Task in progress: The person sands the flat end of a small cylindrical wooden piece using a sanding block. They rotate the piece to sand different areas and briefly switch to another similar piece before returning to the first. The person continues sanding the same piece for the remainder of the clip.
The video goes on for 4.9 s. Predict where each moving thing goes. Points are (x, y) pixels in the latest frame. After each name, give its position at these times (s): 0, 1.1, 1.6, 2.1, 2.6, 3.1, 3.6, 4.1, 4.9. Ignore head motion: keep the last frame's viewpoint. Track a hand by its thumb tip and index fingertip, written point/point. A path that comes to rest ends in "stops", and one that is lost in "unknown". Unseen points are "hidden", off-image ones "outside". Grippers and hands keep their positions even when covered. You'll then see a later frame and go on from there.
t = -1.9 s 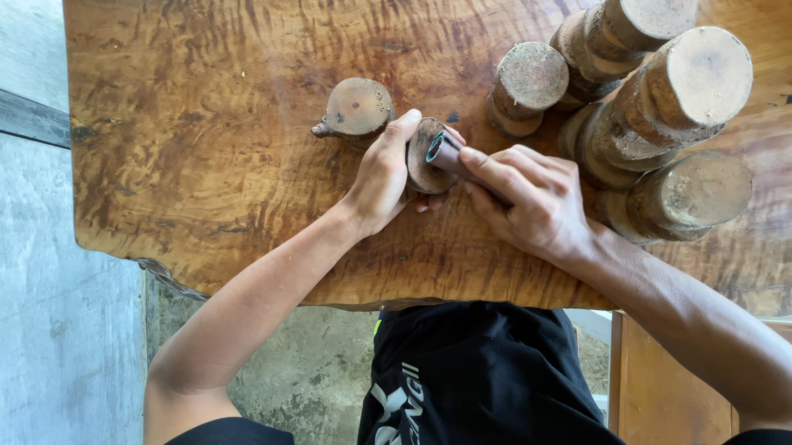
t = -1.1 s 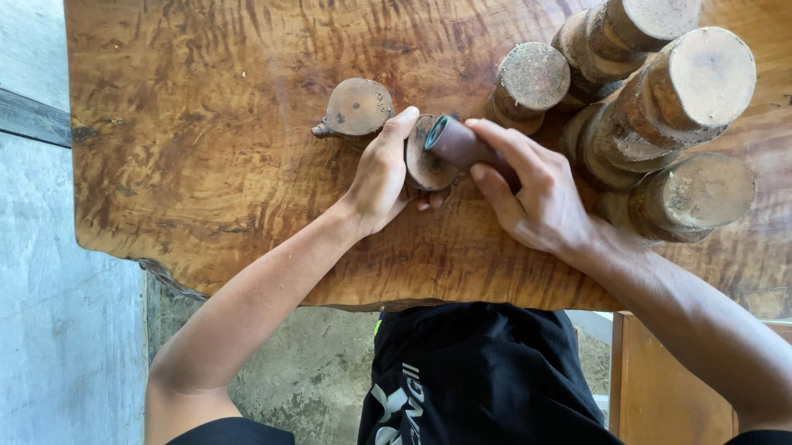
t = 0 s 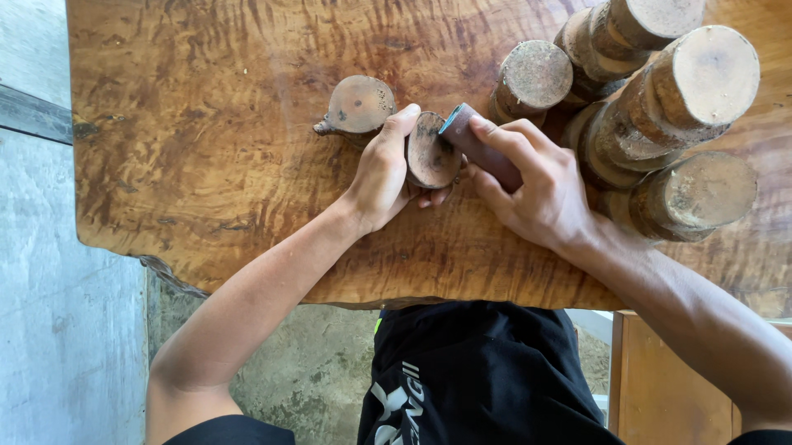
rolled maroon sandpaper: (480, 146) (499, 145) (499, 145) (492, 147) (476, 140) (464, 174) (475, 149) stops
left hand: (412, 110)/(457, 155) (419, 105)/(469, 128) (434, 131)/(465, 122) (437, 126)/(461, 124) (414, 106)/(460, 126) (410, 104)/(454, 121) (416, 107)/(463, 135) stops
right hand: (472, 179)/(465, 129) (496, 169)/(517, 119) (499, 165)/(518, 123) (488, 167)/(500, 122) (482, 161)/(481, 124) (454, 191)/(461, 143) (470, 164)/(481, 121) stops

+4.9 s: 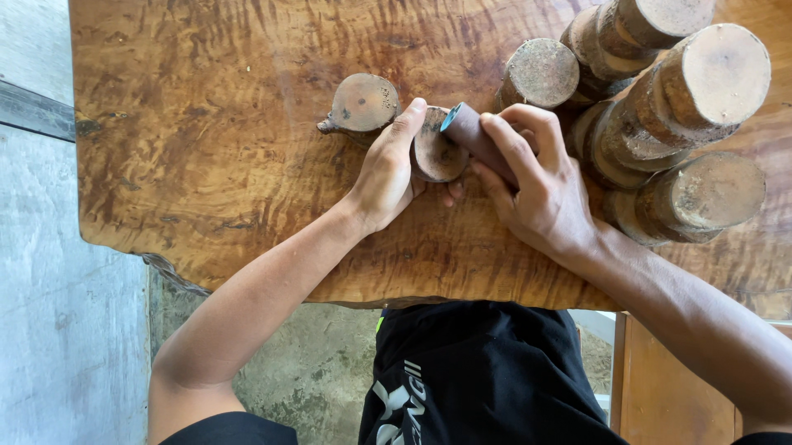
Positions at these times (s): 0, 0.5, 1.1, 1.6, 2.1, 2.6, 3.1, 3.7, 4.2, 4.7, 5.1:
rolled maroon sandpaper: (480, 142) (466, 172) (476, 164) (476, 171) (473, 175) (476, 177) (478, 148) (475, 150) (472, 162) (480, 153) (481, 156)
left hand: (420, 104)/(464, 127) (416, 101)/(461, 122) (414, 103)/(459, 126) (411, 101)/(457, 125) (412, 99)/(458, 120) (410, 101)/(456, 123) (412, 106)/(457, 127) (417, 110)/(457, 128) (417, 108)/(457, 119) (411, 107)/(447, 103) (407, 98)/(454, 103)
right hand: (475, 166)/(483, 119) (471, 185)/(469, 143) (481, 186)/(478, 151) (486, 185)/(479, 155) (481, 189)/(475, 157) (483, 189)/(478, 157) (480, 168)/(480, 132) (479, 168)/(477, 130) (477, 172)/(474, 141) (484, 169)/(480, 137) (487, 170)/(481, 140)

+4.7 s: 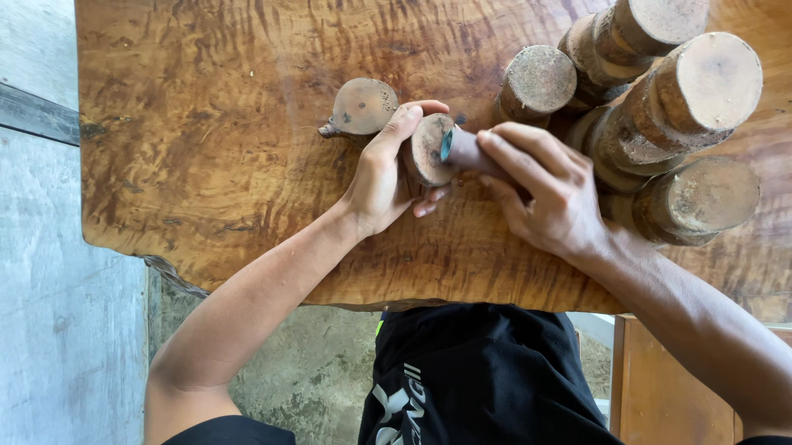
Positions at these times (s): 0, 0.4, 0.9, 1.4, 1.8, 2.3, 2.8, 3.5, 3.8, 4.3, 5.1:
rolled maroon sandpaper: (480, 156) (481, 159) (473, 172) (481, 146) (473, 161) (467, 173) (477, 152) (483, 168) (486, 154) (477, 166) (477, 154)
right hand: (484, 172)/(480, 140) (487, 173)/(481, 144) (481, 177)/(473, 152) (485, 163)/(480, 135) (480, 172)/(473, 146) (474, 185)/(467, 157) (482, 165)/(480, 134) (481, 178)/(479, 147) (487, 168)/(489, 127) (486, 175)/(474, 155) (493, 163)/(471, 159)

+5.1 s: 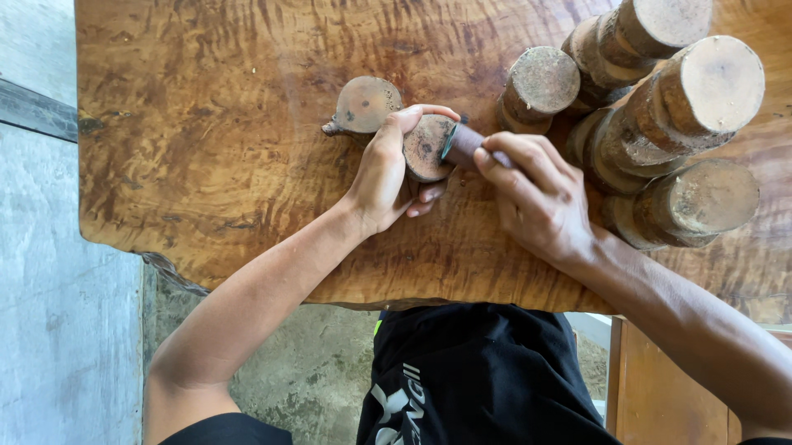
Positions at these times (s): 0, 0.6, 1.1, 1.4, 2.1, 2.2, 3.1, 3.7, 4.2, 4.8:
rolled maroon sandpaper: (481, 155) (472, 170) (481, 147) (484, 143) (482, 148) (474, 169) (481, 152) (483, 145) (469, 183) (479, 160)
right hand: (498, 163)/(475, 159) (488, 175)/(466, 175) (495, 162)/(474, 156) (493, 159)/(474, 156) (495, 161)/(475, 158) (495, 175)/(470, 172) (495, 164)/(471, 158) (494, 166)/(475, 165) (485, 181)/(466, 184) (501, 170)/(475, 167)

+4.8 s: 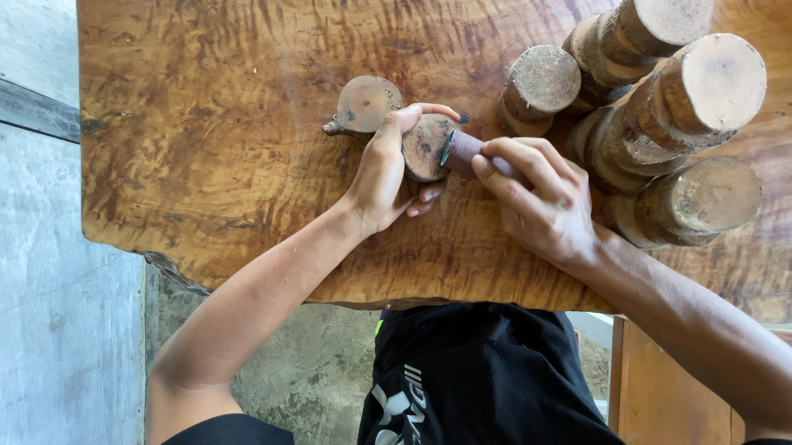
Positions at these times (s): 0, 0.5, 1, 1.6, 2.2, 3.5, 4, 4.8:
rolled maroon sandpaper: (480, 159) (477, 162) (481, 160) (508, 142) (510, 152) (504, 161) stops
left hand: (415, 109)/(461, 112) (416, 110)/(461, 113) (416, 111)/(461, 114) (422, 109)/(469, 112) (428, 112)/(470, 111) (463, 137)/(456, 104) (430, 153)/(471, 103) (454, 136)/(459, 115)
right hand: (502, 170)/(476, 167) (503, 179)/(474, 171) (507, 180)/(478, 167) (509, 150)/(509, 123) (507, 162)/(521, 126) (500, 174)/(513, 139) (504, 172)/(519, 138) (499, 174)/(513, 138)

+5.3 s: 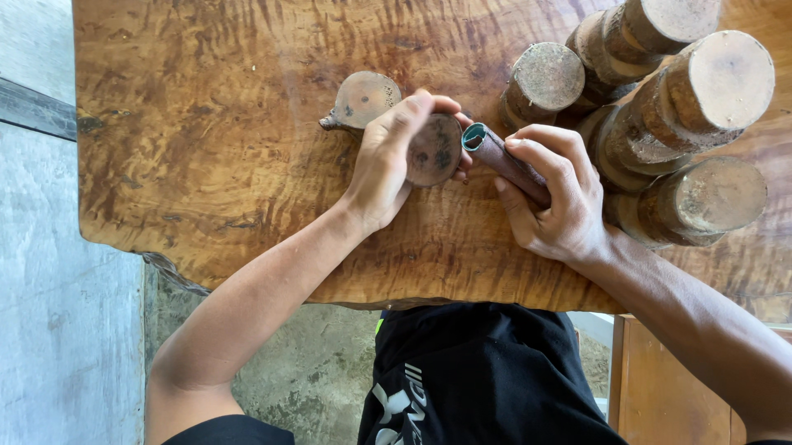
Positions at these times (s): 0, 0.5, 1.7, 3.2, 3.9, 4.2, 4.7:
small cylindrical wood piece: (431, 148) (434, 152) (439, 142) (465, 155) stops
rolled maroon sandpaper: (505, 162) (483, 185) (496, 142) (500, 135) (498, 129) (497, 131) (481, 161)
left hand: (435, 102)/(458, 111) (420, 101)/(454, 108) (469, 146)/(465, 111) (477, 195)/(473, 102) (474, 202)/(473, 108) stops
right hand: (499, 174)/(510, 141) (483, 190)/(484, 160) (508, 155)/(491, 144) (498, 163)/(487, 143) (493, 162)/(486, 131) (492, 165)/(483, 137) (484, 182)/(475, 155)

